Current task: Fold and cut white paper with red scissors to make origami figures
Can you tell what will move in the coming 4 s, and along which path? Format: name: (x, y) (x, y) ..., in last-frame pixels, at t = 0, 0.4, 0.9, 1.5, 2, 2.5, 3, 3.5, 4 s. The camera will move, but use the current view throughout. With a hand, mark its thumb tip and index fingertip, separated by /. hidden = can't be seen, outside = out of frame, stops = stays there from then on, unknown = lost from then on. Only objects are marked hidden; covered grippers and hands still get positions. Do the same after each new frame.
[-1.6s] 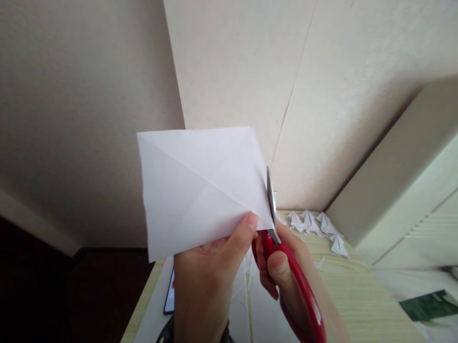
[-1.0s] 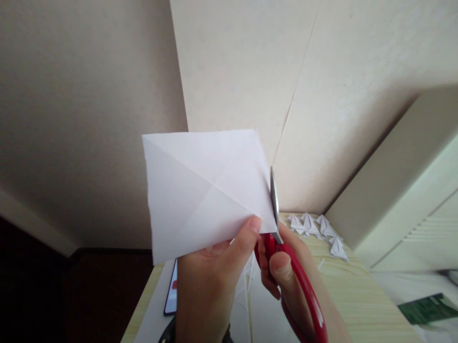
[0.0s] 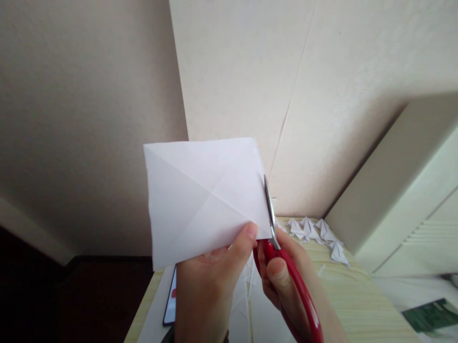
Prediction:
creased white paper sheet: (210, 196) (203, 200) (199, 200) (181, 215) (189, 240) (184, 236) stops
red-handled scissors: (278, 255) (268, 260) (261, 262) (251, 273) (269, 303) (263, 299) stops
left hand: (251, 222)/(237, 228) (240, 226)/(225, 227) (240, 230)/(224, 226) (166, 232)/(158, 215) (184, 245)/(168, 223) (181, 242)/(168, 225) (181, 241)/(167, 223) (183, 242)/(167, 219) (184, 246)/(172, 224)
right hand: (270, 259)/(263, 267) (254, 265)/(252, 266) (244, 266)/(246, 269) (232, 292)/(244, 279) outside/(251, 304) (237, 336)/(252, 309) (238, 327)/(249, 305) (237, 331)/(249, 305) (237, 331)/(250, 307)

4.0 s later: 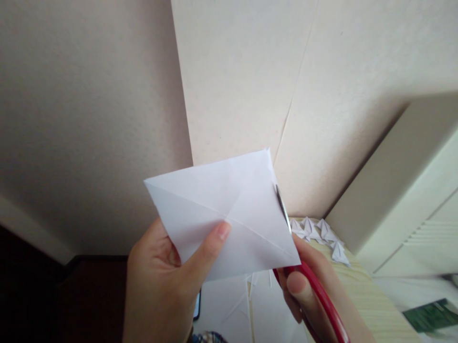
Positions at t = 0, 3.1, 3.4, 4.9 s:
creased white paper sheet: (228, 214) hidden (220, 234) (226, 243)
red-handled scissors: (303, 267) (301, 301) (297, 301) (297, 290)
right hand: (290, 284)/(283, 280) (289, 308)/(282, 311) (284, 304)/(276, 312) (291, 291)/(270, 304)

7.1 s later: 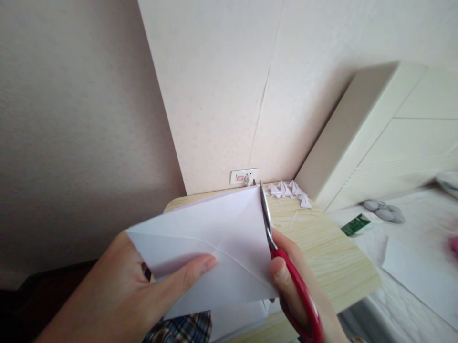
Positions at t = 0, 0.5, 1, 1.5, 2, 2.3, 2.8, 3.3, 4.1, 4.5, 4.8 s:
creased white paper sheet: (213, 244) (214, 244) (214, 245) (215, 228) (217, 237) (235, 254) (250, 252) (268, 243) (245, 239) (233, 236) (232, 233)
red-handled scissors: (279, 255) (278, 255) (277, 256) (265, 233) (281, 215) (294, 214) (307, 235) (324, 222) (288, 230) (275, 233) (277, 232)
left hand: (203, 256)/(198, 242) (199, 255)/(192, 239) (209, 252)/(203, 240) (215, 230)/(214, 216) (215, 236)/(213, 219) (230, 254)/(230, 222) (243, 235)/(237, 219) (256, 231)/(254, 215) (220, 205)/(225, 206) (200, 200)/(206, 198) (199, 199)/(206, 198)
right hand: (271, 263)/(260, 269) (270, 266)/(259, 272) (268, 267)/(266, 267) (259, 223)/(257, 255) (265, 220)/(269, 228) (264, 237)/(277, 222) (281, 249)/(296, 237) (293, 226)/(305, 225) (281, 233)/(289, 232) (281, 236)/(272, 232) (265, 224)/(254, 223)

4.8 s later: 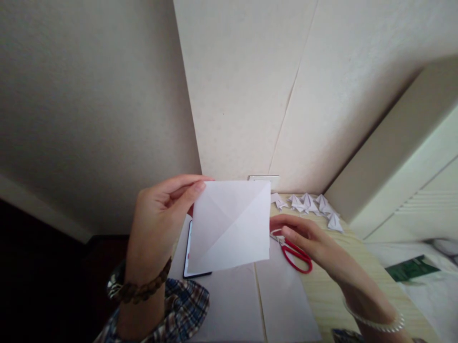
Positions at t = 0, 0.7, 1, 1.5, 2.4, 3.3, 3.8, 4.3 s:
creased white paper sheet: (230, 224) (238, 174) (245, 178) (258, 184) (232, 204) (236, 203) (241, 204) (247, 198)
left hand: (205, 184)/(211, 184) (221, 202)/(207, 161) (225, 199)/(219, 172) (236, 198)/(243, 184) (199, 188)/(224, 164) (225, 183)/(225, 188) (224, 188)/(228, 180) (232, 195)/(236, 189)
right hand: (274, 228)/(262, 226) (264, 172)/(273, 191) (264, 172)/(272, 189) (277, 167)/(274, 182) (264, 174)/(268, 203) (287, 167)/(283, 166) (267, 180)/(270, 187) (264, 177)/(267, 180)

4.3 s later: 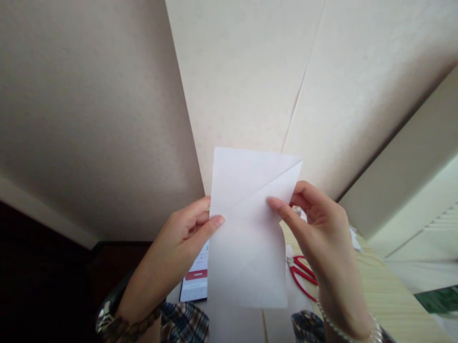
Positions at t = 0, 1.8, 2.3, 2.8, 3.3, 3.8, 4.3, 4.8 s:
creased white paper sheet: (248, 224) (234, 232) (246, 256) (238, 266) (240, 290) (245, 280) (250, 272) (250, 274)
left hand: (230, 221)/(235, 210) (230, 219)/(229, 212) (231, 226)/(233, 216) (241, 236)/(235, 218) (248, 252)/(255, 235) (253, 251)/(256, 242) (246, 229)/(262, 234) (258, 254)/(243, 266)
right hand: (269, 199)/(272, 202) (248, 223)/(245, 179) (275, 225)/(255, 210) (243, 257)/(248, 229) (260, 288)/(252, 182) (275, 224)/(277, 212) (279, 202)/(281, 204) (274, 207)/(276, 197)

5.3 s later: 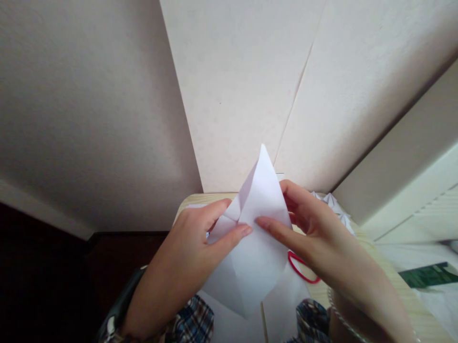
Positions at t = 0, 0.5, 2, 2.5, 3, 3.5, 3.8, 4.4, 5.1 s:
creased white paper sheet: (252, 240) (261, 229) (261, 226) (259, 229) (266, 223) (269, 222) (266, 225) (264, 223) (260, 221)
left hand: (252, 222)/(253, 220) (256, 223)/(246, 230) (241, 212)/(231, 237) (239, 213)/(241, 238) (254, 222)/(251, 223) (252, 215)/(252, 223) (243, 206)/(239, 227) (240, 202)/(235, 230) (248, 213)/(253, 213)
right hand: (255, 220)/(256, 212) (258, 199)/(268, 205) (272, 200)/(268, 222) (266, 200)/(262, 208) (253, 206)/(260, 216) (257, 202)/(262, 212) (255, 208)/(264, 218) (266, 203)/(263, 216) (262, 208)/(265, 222)

